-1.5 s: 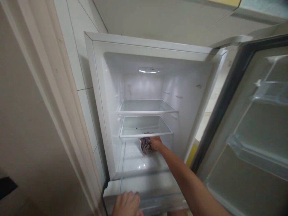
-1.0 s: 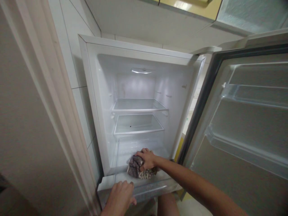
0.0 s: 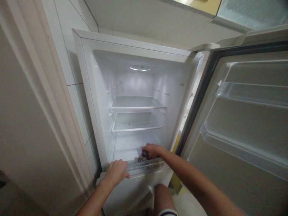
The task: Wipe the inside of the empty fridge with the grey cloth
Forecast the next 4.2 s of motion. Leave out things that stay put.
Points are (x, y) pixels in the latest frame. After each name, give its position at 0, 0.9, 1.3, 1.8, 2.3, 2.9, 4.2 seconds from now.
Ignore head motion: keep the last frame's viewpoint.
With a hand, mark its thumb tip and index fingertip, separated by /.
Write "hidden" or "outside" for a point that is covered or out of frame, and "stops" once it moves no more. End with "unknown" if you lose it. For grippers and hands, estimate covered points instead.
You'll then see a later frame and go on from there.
grey patterned cloth: (147, 158) (148, 127) (127, 118) (139, 123) (140, 124) (142, 125) (134, 124)
clear plastic fridge drawer: (139, 162) (136, 150) stops
left hand: (129, 177)/(126, 170) (123, 175)/(134, 171) (127, 174)/(132, 171) (123, 181)/(132, 169) (129, 172)/(133, 167) (125, 183)/(132, 168) (126, 170)/(133, 167)
right hand: (149, 160)/(143, 156) (143, 126)/(145, 119) (122, 117)/(125, 115) (135, 125)/(135, 119) unknown

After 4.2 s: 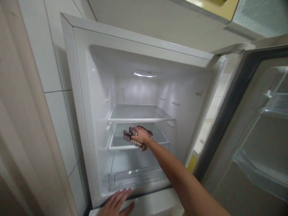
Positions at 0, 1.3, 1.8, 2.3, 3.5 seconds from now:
grey patterned cloth: (136, 137) (150, 116) (122, 129) hidden (125, 24)
right hand: (132, 138)/(134, 130) (146, 113)/(149, 109) (116, 129)/(115, 125) unknown

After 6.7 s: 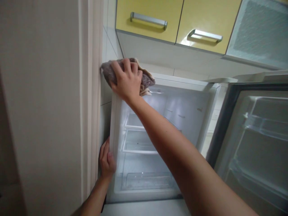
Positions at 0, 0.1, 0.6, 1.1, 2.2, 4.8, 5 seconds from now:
grey patterned cloth: (128, 76) (121, 84) (117, 137) (116, 177) (132, 140) (146, 128) (137, 135)
left hand: (109, 152)/(109, 139) (108, 153)/(109, 139) (100, 175)/(103, 161) (101, 201)/(99, 192) (114, 183)/(103, 181) (111, 186)/(103, 187) (112, 185)/(104, 185)
right hand: (111, 79)/(111, 65) (105, 90)/(104, 76) (104, 151)/(101, 142) (102, 202)/(102, 200) (127, 141)/(128, 134) (143, 127)/(145, 124) (132, 139)/(131, 134)

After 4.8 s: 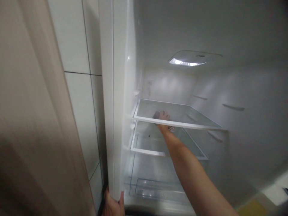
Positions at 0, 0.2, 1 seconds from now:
grey patterned cloth: (162, 119) (150, 128) (169, 149)
left hand: (117, 189)/(108, 186) (118, 189)/(109, 184) (123, 187)/(115, 181)
right hand: (158, 119)/(160, 114) (143, 134)/(142, 127) (165, 152)/(166, 142)

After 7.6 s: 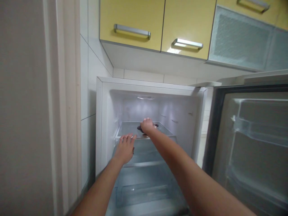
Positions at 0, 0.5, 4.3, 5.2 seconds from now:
grey patterned cloth: (146, 128) (176, 109) (118, 128) (152, 131)
left hand: (132, 147)/(135, 136) (131, 145)/(136, 136) outside/(134, 208) outside/(134, 207)
right hand: (142, 126)/(142, 126) (167, 113)/(166, 110) (116, 123)/(118, 115) (148, 129)/(148, 127)

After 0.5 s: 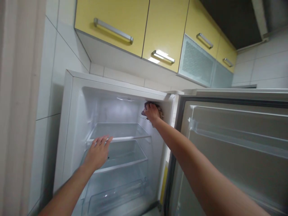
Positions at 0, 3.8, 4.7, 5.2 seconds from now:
grey patterned cloth: (153, 110) (92, 128) (129, 132) (100, 137)
left hand: (106, 147)/(112, 137) outside/(104, 214) outside/(105, 213) outside/(105, 213)
right hand: (145, 114)/(144, 112) (89, 123)/(92, 114) (126, 129)/(126, 128) (93, 134)/(94, 131)

